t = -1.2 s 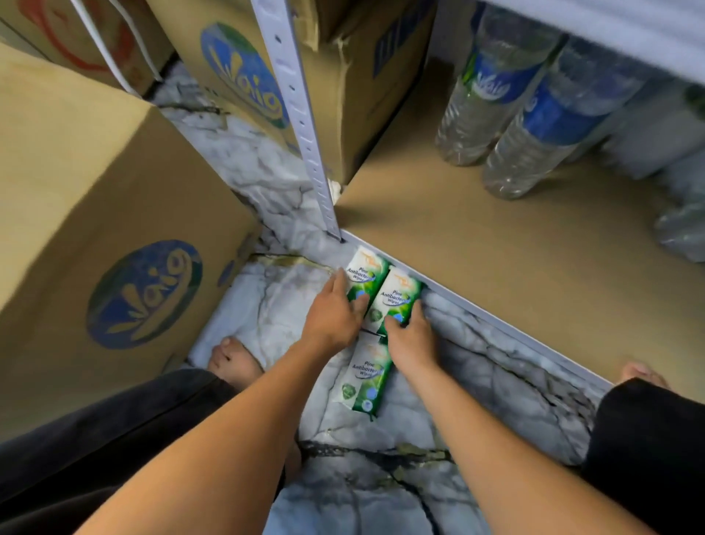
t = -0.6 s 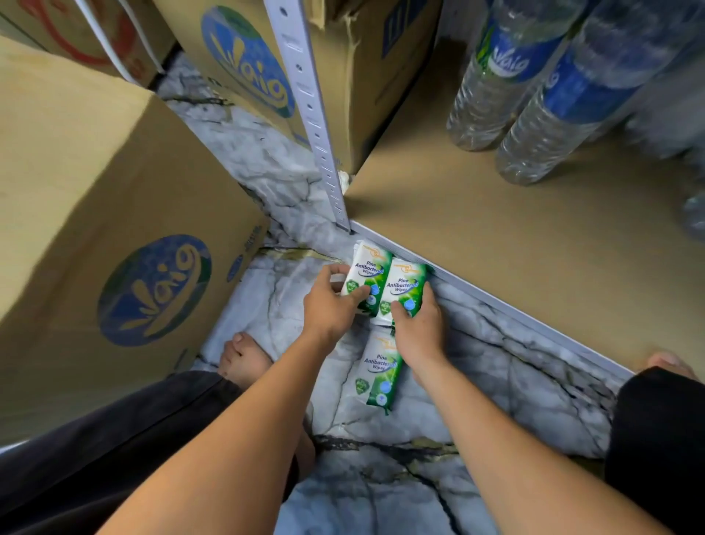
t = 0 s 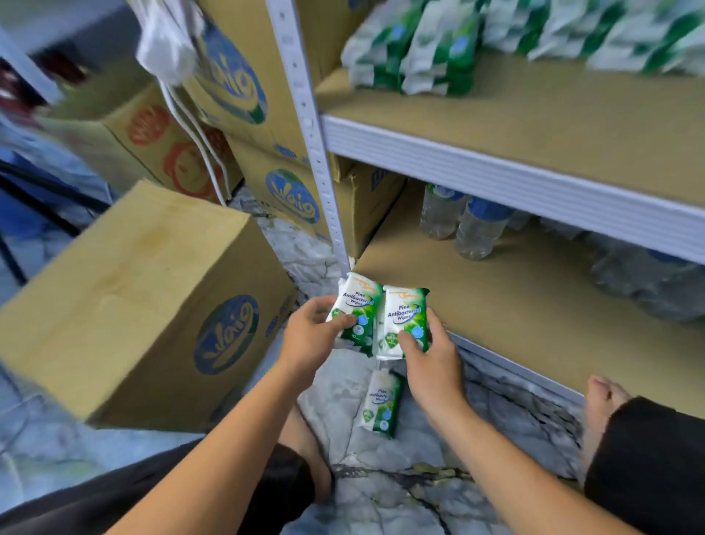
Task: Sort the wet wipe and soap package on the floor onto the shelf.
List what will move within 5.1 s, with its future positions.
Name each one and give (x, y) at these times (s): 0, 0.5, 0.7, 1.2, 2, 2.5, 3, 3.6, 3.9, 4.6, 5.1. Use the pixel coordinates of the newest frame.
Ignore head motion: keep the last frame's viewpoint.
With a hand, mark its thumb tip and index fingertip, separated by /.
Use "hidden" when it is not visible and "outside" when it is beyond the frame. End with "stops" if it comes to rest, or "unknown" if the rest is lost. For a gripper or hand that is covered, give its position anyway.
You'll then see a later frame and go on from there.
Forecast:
stack of green wipe packs: (357, 312) (411, 155) (500, 75) (540, 90) (534, 71) (501, 37) (491, 45) stops
stack of green wipe packs: (402, 321) (530, 177) (645, 71) (654, 98) (617, 83) (565, 45) stops
green antibacterial wipe pack: (381, 402) (381, 402) (381, 402) (381, 402) (381, 402) (381, 402) (381, 402) (386, 399) (390, 395) (409, 362) (657, 171)
left hand: (354, 316)/(347, 303) (423, 168)/(391, 139) (512, 79)/(473, 59) (575, 39)/(502, 62) (528, 136)/(539, 78) (474, 83)/(490, 43) (410, 107)/(394, 72) (385, 385)/(363, 383) (393, 394)/(377, 398) (414, 351)/(398, 358) (678, 142)/(586, 182)
right hand: (402, 332)/(413, 303) (544, 201)/(571, 124) (656, 90)/(687, 32) (679, 83)/(685, 91) (625, 141)/(641, 98) (570, 94)/(577, 55) (482, 147)/(469, 86) (474, 160)/(461, 101) (474, 161)/(461, 103) (496, 143)/(483, 108) outside

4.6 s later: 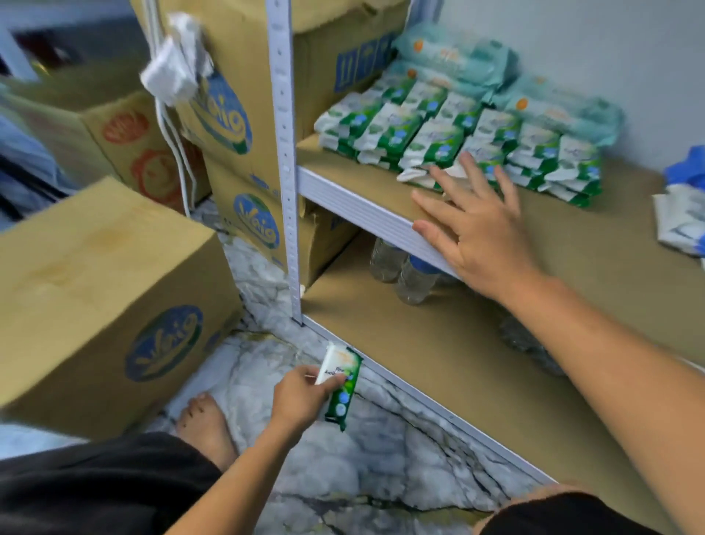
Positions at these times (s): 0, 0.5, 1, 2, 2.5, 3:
green antibacterial wipe pack: (338, 385) (496, 262) (596, 241) (560, 199) (552, 195) (555, 190)
left hand: (345, 376)/(330, 382) (506, 246)/(465, 259) (603, 218)/(557, 224) (527, 235)/(553, 205) (537, 230)/(555, 188) (558, 232)/(545, 183)
right hand: (422, 220)/(417, 192) (635, 300)/(620, 274) (650, 303)/(635, 269) (676, 309)/(633, 271) (611, 277)/(613, 243) (659, 272)/(657, 244)

